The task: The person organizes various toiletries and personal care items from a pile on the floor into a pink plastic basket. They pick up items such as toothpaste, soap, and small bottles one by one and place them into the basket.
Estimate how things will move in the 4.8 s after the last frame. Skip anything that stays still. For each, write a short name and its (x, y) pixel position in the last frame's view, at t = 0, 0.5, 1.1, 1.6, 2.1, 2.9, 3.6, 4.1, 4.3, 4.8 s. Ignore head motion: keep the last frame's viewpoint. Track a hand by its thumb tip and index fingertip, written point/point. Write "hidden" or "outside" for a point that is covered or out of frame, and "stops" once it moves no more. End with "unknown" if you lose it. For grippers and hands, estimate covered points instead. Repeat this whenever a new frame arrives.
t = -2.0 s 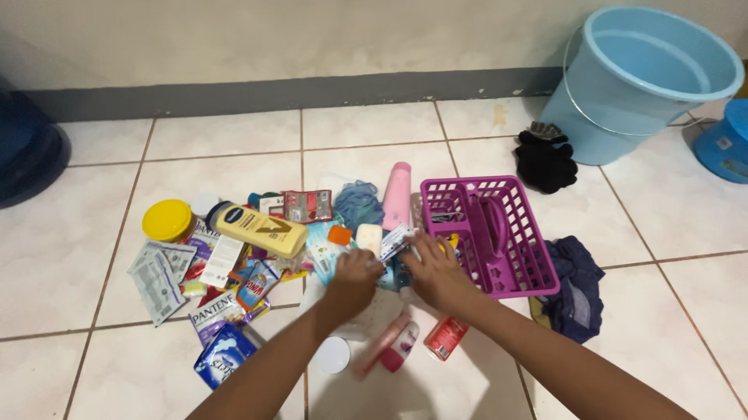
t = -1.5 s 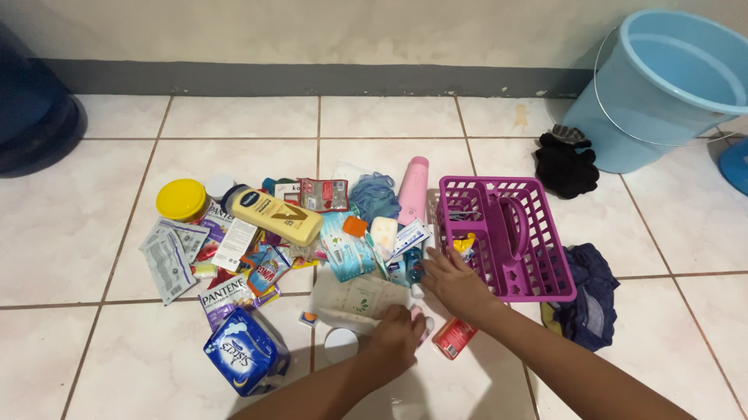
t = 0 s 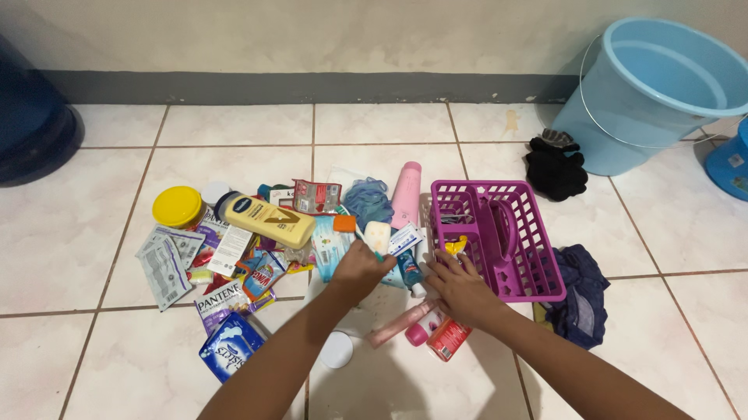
white and green toothbrush: (367, 243) (420, 233) (487, 219) (465, 233) (466, 215) (449, 225) stops
left hand: (382, 266)/(383, 265) (409, 264)/(423, 258) (424, 253)/(447, 233) (412, 261)/(427, 240) (465, 226)/(463, 213) (451, 239)/(446, 224) (395, 241)/(393, 225) (371, 220)/(403, 224) (323, 182)/(357, 182) (261, 216)/(235, 220)
right hand: (439, 304)/(426, 277) (428, 244)/(421, 249) (484, 227)/(498, 225) (470, 236)/(470, 214) (466, 222)/(477, 213) (467, 276)/(458, 265) (458, 274)/(453, 262) (381, 284)/(384, 236) (373, 315)/(363, 275) (390, 299)/(366, 252)

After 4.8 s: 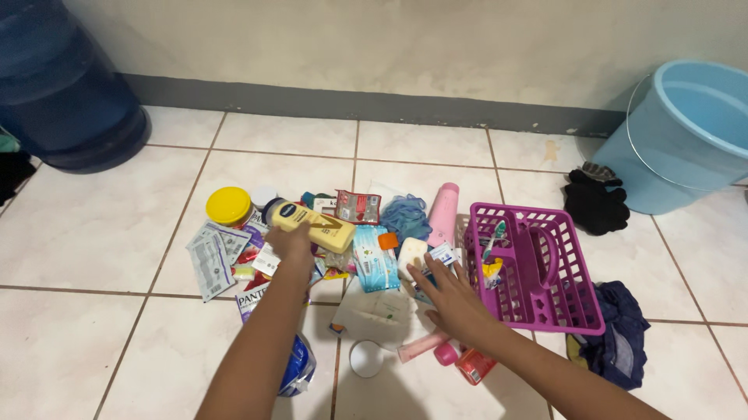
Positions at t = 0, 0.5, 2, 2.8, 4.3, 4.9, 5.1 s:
yellow Vaseline lotion bottle: (310, 225) (329, 196) (571, 225) (566, 228) (574, 225) stops
large pink tube: (443, 213) (443, 213) (443, 213) (443, 213) (447, 214) (486, 172) (535, 202)
left hand: (307, 222)/(281, 224) (337, 209)/(319, 190) (557, 261)/(569, 256) (557, 267)/(571, 259) (454, 245)/(433, 201) (472, 202)/(476, 160) (501, 212)/(527, 186)
right hand: (429, 315)/(410, 266) (441, 308)/(438, 255) (562, 237)/(572, 220) (561, 242)/(594, 220) (585, 251)/(599, 228) (601, 241)/(625, 207) (562, 245)/(590, 196)

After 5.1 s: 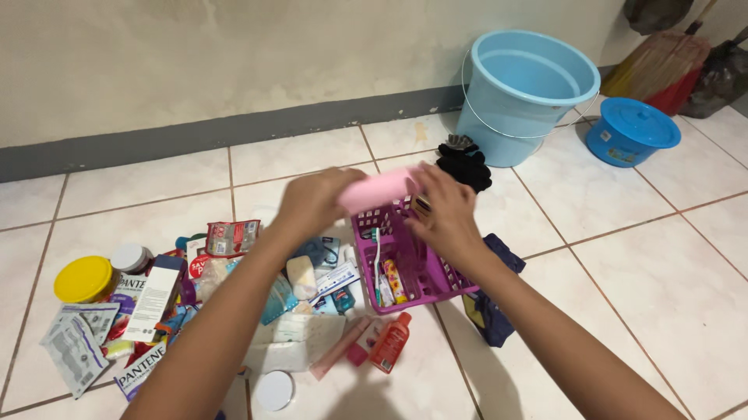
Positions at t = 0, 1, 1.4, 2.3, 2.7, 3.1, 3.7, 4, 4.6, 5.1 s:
white and green toothbrush: (378, 266) (378, 266) (378, 266) (379, 266) (373, 245) (375, 225) (394, 191) (397, 172) (405, 193) (401, 197)
large pink tube: (376, 190) (458, 220) (439, 233) (437, 226) stops
left hand: (349, 208)/(362, 178) (401, 206)/(405, 201) (388, 214)/(393, 211) (378, 255)/(381, 255) (375, 272)/(375, 271) (382, 232)/(380, 226) (398, 191)/(384, 176) (396, 171)/(398, 168) (402, 192)/(402, 188) (398, 197)/(391, 186)
right hand: (410, 223)/(416, 174) (444, 238)/(456, 224) (424, 245)/(440, 237) (445, 237)/(459, 224) (449, 244)/(455, 232) (464, 221)/(469, 230) (417, 220)/(412, 209) (467, 237)/(467, 221) (451, 263)/(461, 231) (449, 265)/(461, 233)

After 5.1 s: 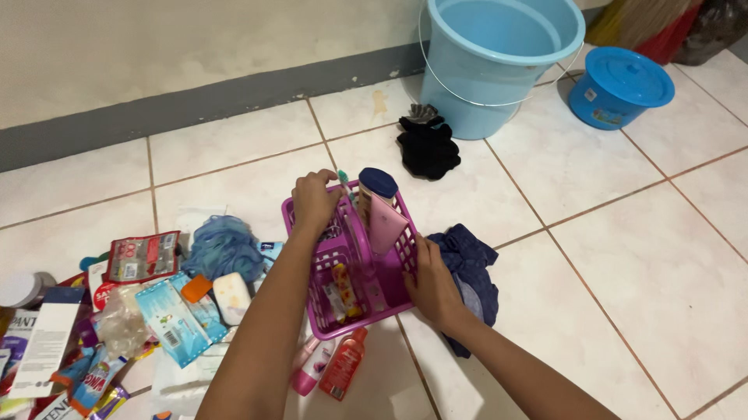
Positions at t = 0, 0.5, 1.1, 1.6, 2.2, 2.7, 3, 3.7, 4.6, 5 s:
pink plastic caddy basket: (355, 259) (353, 266) (360, 262) (357, 263) (343, 277) stops
bunch of yellow and white sachets: (342, 293) (342, 293) (337, 270) (357, 309) (301, 267) (306, 263) (298, 270) (311, 290) (327, 267) (329, 251)
left hand: (345, 191)/(336, 178) (319, 231)/(320, 219) (364, 303)/(357, 290) (359, 291)/(359, 288) (292, 254)/(291, 252) (294, 266)/(293, 250) (289, 251)/(286, 237) (301, 289)/(295, 274) (316, 262)/(313, 251) (324, 255)/(318, 245)
right hand: (407, 273)/(420, 234) (392, 279)/(395, 247) (374, 317)/(360, 311) (391, 322)/(378, 323) (308, 270)/(317, 255) (306, 266)/(316, 254) (298, 282)/(305, 265) (304, 258)/(303, 271) (316, 274)/(321, 253) (323, 274)/(327, 254)

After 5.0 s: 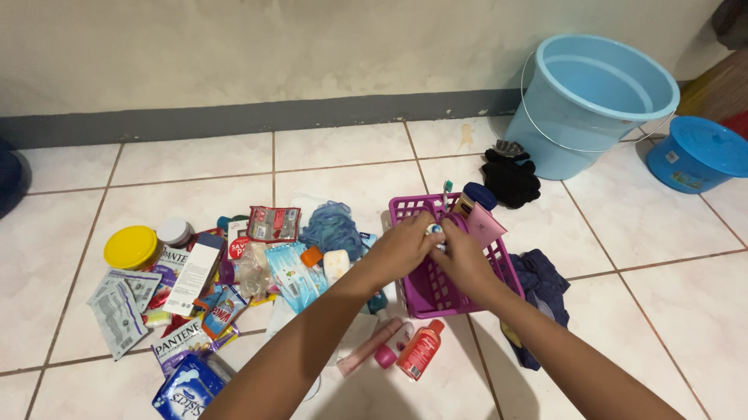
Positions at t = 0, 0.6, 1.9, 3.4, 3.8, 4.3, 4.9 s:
bunch of yellow and white sachets: (436, 236) (439, 249) hidden (416, 259) stops
small red bottle: (421, 350) (421, 350) (421, 350) (421, 350) (421, 350) (418, 330) (348, 323)
left hand: (439, 234)/(432, 227) (435, 229)/(433, 226) (428, 261)/(424, 252) (385, 262)/(391, 232) (362, 320)/(373, 289) (347, 337)/(356, 306) (340, 292)/(344, 284)
right hand: (431, 252)/(435, 237) (443, 244)/(438, 250) (471, 280)/(467, 287) (451, 287)/(448, 272) (402, 342)/(398, 339) (408, 359)/(389, 346) (358, 356)/(331, 345)

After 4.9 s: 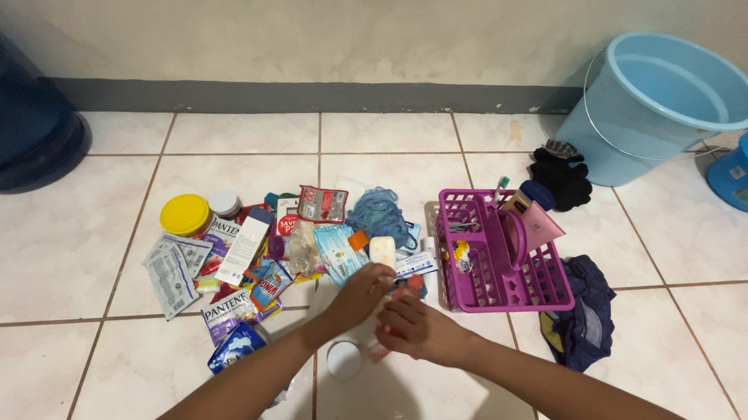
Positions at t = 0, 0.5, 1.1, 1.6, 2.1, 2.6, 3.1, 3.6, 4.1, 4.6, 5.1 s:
pink plastic caddy basket: (504, 250) (504, 250) (504, 250) (505, 253) (493, 252) (502, 252) (510, 253) (510, 251) (514, 249) (515, 249) (521, 253)
small red bottle: (399, 313) (388, 281) (497, 265) (569, 263) (544, 279) (551, 289) stops
left hand: (390, 281)/(393, 273) (390, 254)/(403, 262) (492, 266)/(502, 268) (515, 304)/(509, 309) (485, 316)/(477, 309) (496, 298)/(488, 292) (432, 289)/(438, 289) (435, 308)/(446, 306) (438, 314)/(443, 292) (423, 291)/(430, 279) (418, 245)/(416, 231)
right hand: (405, 345)/(382, 332) (404, 290)/(403, 256) (519, 239)/(514, 232) (588, 249)/(587, 239) (545, 276)/(538, 263) (537, 297)/(538, 288) (496, 328)/(485, 314) (490, 328)/(477, 318) (495, 324)/(482, 315) (493, 322)/(480, 312) (490, 292)/(477, 281)

